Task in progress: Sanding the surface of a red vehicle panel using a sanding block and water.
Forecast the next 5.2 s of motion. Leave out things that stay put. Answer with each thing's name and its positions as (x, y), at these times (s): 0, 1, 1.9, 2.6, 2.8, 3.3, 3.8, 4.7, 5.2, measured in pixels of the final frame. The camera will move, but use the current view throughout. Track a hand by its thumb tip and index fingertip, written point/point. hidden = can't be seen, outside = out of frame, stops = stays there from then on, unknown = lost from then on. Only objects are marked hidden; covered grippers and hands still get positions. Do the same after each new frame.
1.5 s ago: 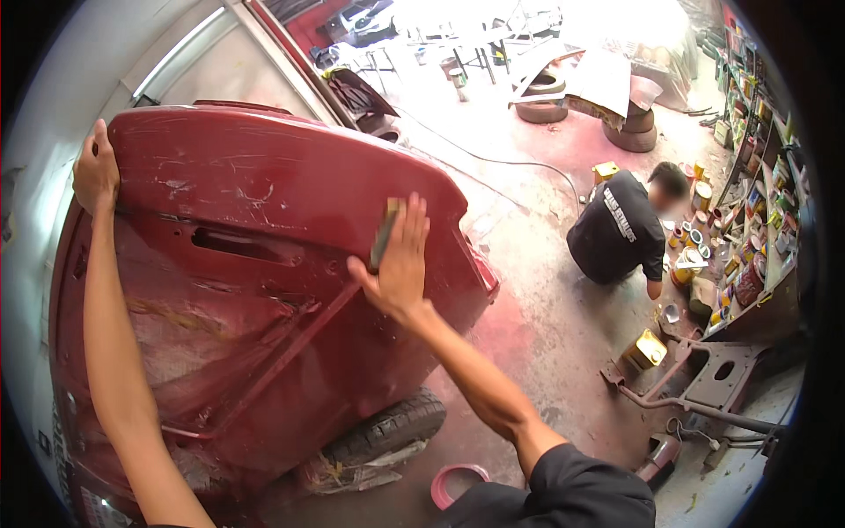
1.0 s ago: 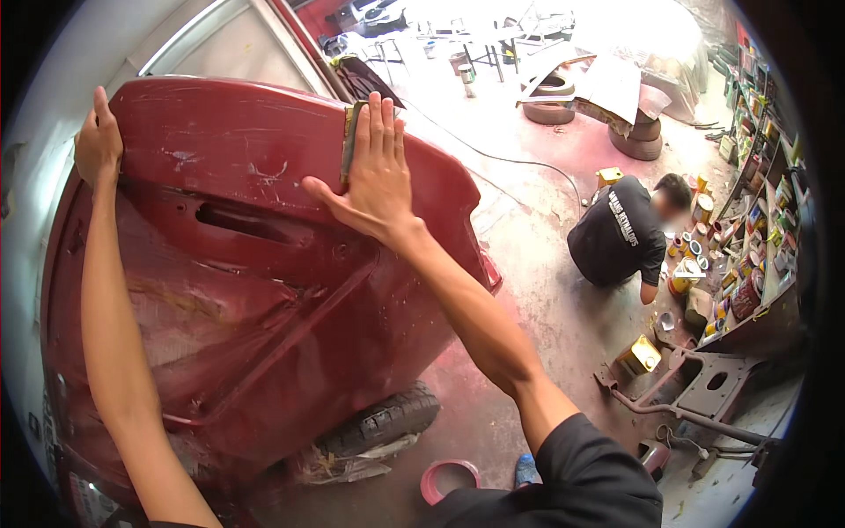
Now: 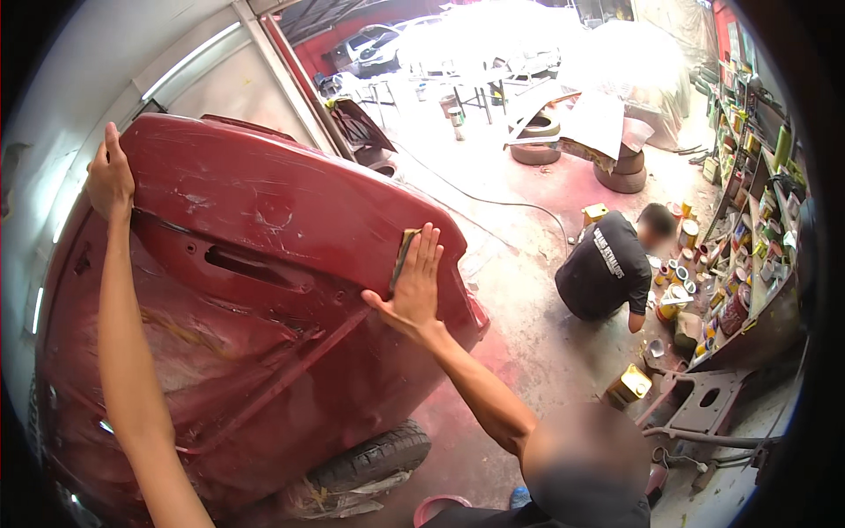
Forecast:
sanding block wrapped in sandpaper: (403, 260) (413, 253) (408, 210) (390, 197) (417, 242) (430, 223) (390, 201) (431, 253) (432, 264)
left hand: (109, 126)/(109, 135) (103, 129)/(96, 137) (105, 130)/(102, 135) (109, 127)/(105, 130) (108, 129)/(105, 133) (102, 140)/(103, 138) (92, 162)/(93, 156) (98, 190)/(73, 189) (97, 192)/(71, 195)
right hand: (339, 291)/(398, 217) (377, 262)/(440, 229) (365, 258)/(431, 205) (365, 244)/(409, 183) (398, 265)/(419, 219) (418, 226)/(427, 198) (411, 216)/(401, 199) (431, 264)/(427, 238) (432, 277)/(425, 243)

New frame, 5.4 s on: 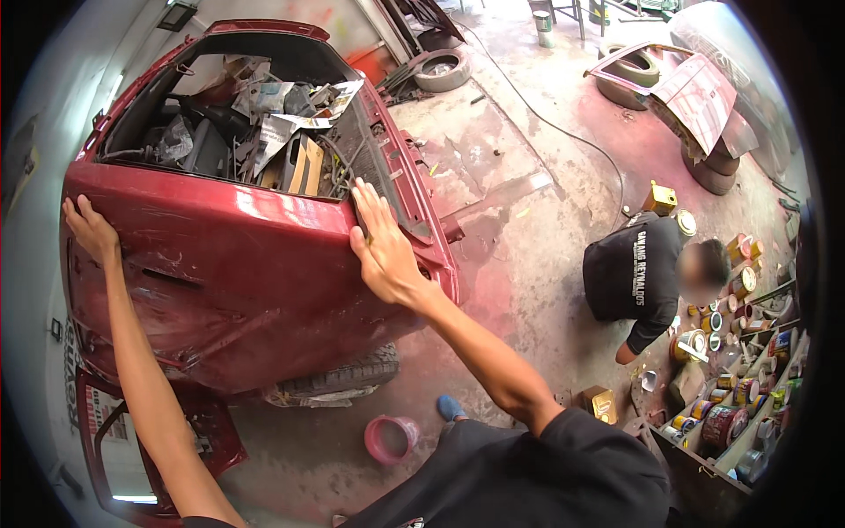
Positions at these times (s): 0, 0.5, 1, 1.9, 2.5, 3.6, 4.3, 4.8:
sanding block wrapped in sandpaper: (357, 211) (347, 233) (347, 263) (373, 269) (386, 261) (389, 223) (354, 243) (338, 260)
left hand: (78, 197)/(64, 198) (80, 200)/(66, 201) (77, 204)/(65, 202) (74, 205)/(64, 202) (73, 213)/(65, 205) (82, 209)/(71, 202) stops
right hand: (356, 242)/(360, 198) (348, 261)/(349, 211) (346, 280)/(353, 226) (365, 281)/(371, 227) (379, 264)/(384, 221) (381, 244)/(394, 206) (350, 268)/(352, 212) (339, 273)/(333, 222)

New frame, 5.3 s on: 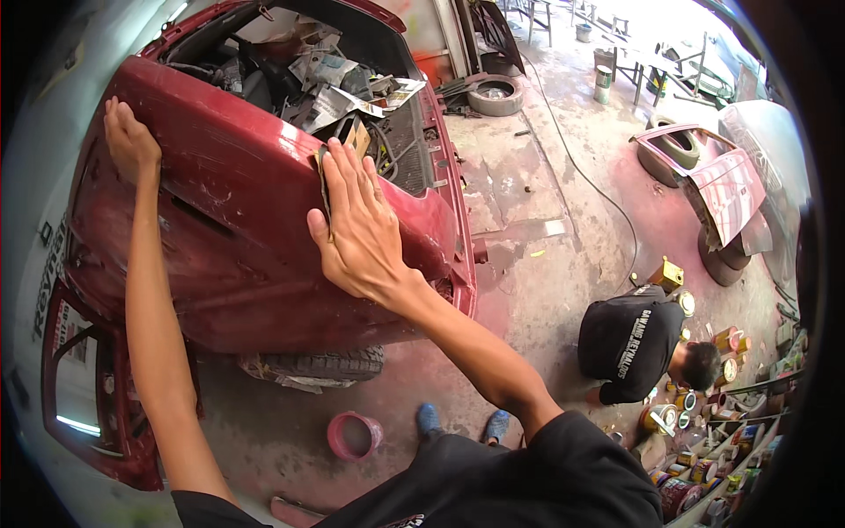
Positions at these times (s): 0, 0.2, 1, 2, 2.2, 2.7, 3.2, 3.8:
sanding block wrapped in sandpaper: (325, 182) (408, 245) (424, 253) (430, 219) (433, 231) (417, 245) (393, 250) (297, 157)
right hand: (334, 227)/(348, 162) (379, 259)/(397, 200) (396, 266)/(424, 212) (424, 235)/(438, 200) (424, 256)/(441, 220) (397, 253)/(424, 210) (360, 252)/(392, 198) (284, 178)/(305, 118)

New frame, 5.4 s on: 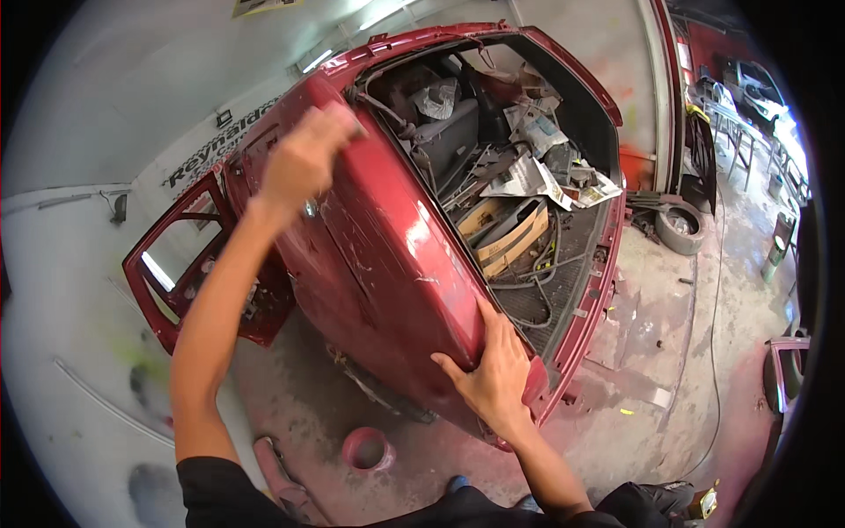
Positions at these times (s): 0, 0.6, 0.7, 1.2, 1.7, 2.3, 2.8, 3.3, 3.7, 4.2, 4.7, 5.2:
sanding block wrapped in sandpaper: (353, 127) (456, 308) (390, 196) (447, 295) (415, 223) (404, 215) (361, 147) (484, 359) (479, 354) (410, 210) (357, 102) (332, 67)
left hand: (348, 157)/(361, 141) (422, 283)/(439, 270) (385, 228)/(400, 215) (409, 268)/(430, 255) (407, 258)/(425, 244) (399, 247)/(419, 238) (359, 174)/(373, 168) (447, 323)/(463, 315) (454, 338)/(470, 325) (414, 244)/(432, 232) (359, 125)/(366, 108) (335, 76)/(341, 73)
right hand: (440, 358)/(484, 297) (459, 365)/(504, 324) (453, 370)/(495, 330) (456, 369)/(494, 331) (452, 370)/(491, 330) (455, 368)/(493, 328) (453, 370)/(492, 331) (462, 369)/(500, 330) (461, 371)/(499, 332) (462, 369)/(500, 330) (483, 363)/(521, 328) (538, 296)/(580, 278)

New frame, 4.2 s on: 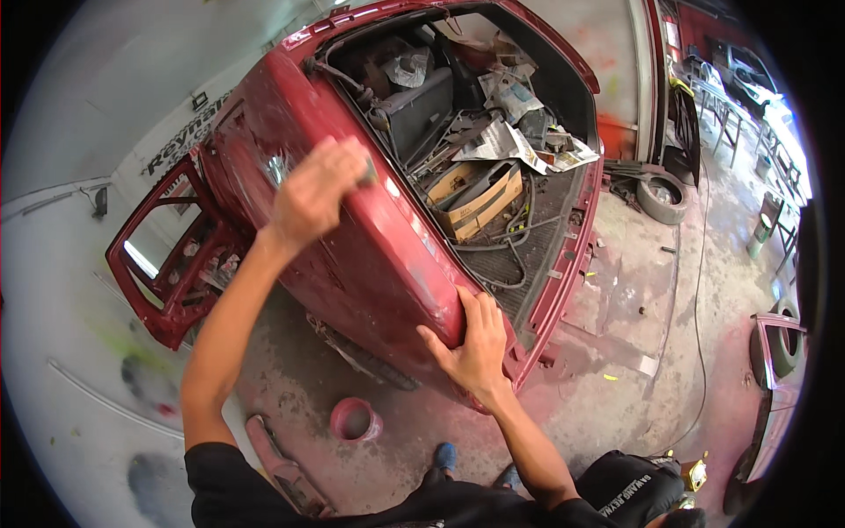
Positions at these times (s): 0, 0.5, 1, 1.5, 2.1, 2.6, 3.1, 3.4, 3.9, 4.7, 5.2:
sanding block wrapped in sandpaper: (366, 172) (315, 73) (294, 42) (302, 318) (337, 453) (383, 444) (367, 436) (357, 430) (278, 239) (289, 71) (270, 81)
left hand: (371, 204)/(388, 192) (317, 95)/(323, 78) (297, 50)/(303, 47) (226, 99)/(233, 97) (329, 449)/(335, 447) (376, 444)/(378, 443) (377, 449)/(380, 447) (338, 422)/(349, 420) (272, 238)/(285, 237) (283, 80)/(278, 60) (261, 83)/(267, 75)
right hand: (427, 329)/(464, 289) (450, 324)/(486, 288) (499, 253)/(542, 235) (567, 266)/(585, 250) (356, 377)/(356, 375) (376, 438)/(379, 438) (379, 444)/(384, 441) (355, 423)/(361, 428) (303, 293)/(307, 272) (397, 188)/(390, 149) (417, 204)/(403, 161)

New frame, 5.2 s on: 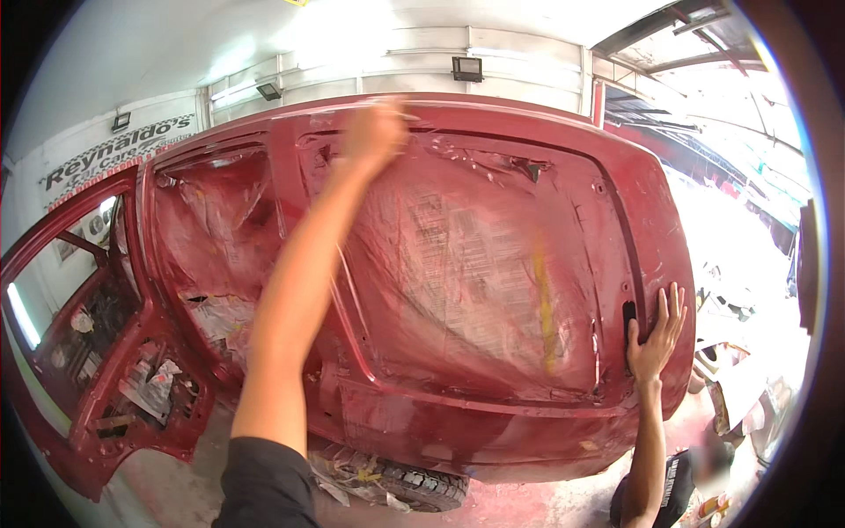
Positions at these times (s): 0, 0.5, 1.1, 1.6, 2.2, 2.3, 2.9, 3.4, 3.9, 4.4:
sanding block wrapped in sandpaper: (396, 116) (324, 107) (383, 115) (370, 119) (303, 121) (384, 119) (403, 114) (434, 113) (497, 120) (514, 130)
left hand: (384, 110)/(389, 103) (338, 97)/(343, 103) (364, 122)/(369, 108) (371, 124)/(376, 110) (316, 121)/(317, 113) (374, 123)/(378, 108) (403, 111)/(414, 97) (447, 118)/(455, 103) (501, 133)/(512, 114) (487, 134)/(500, 117)

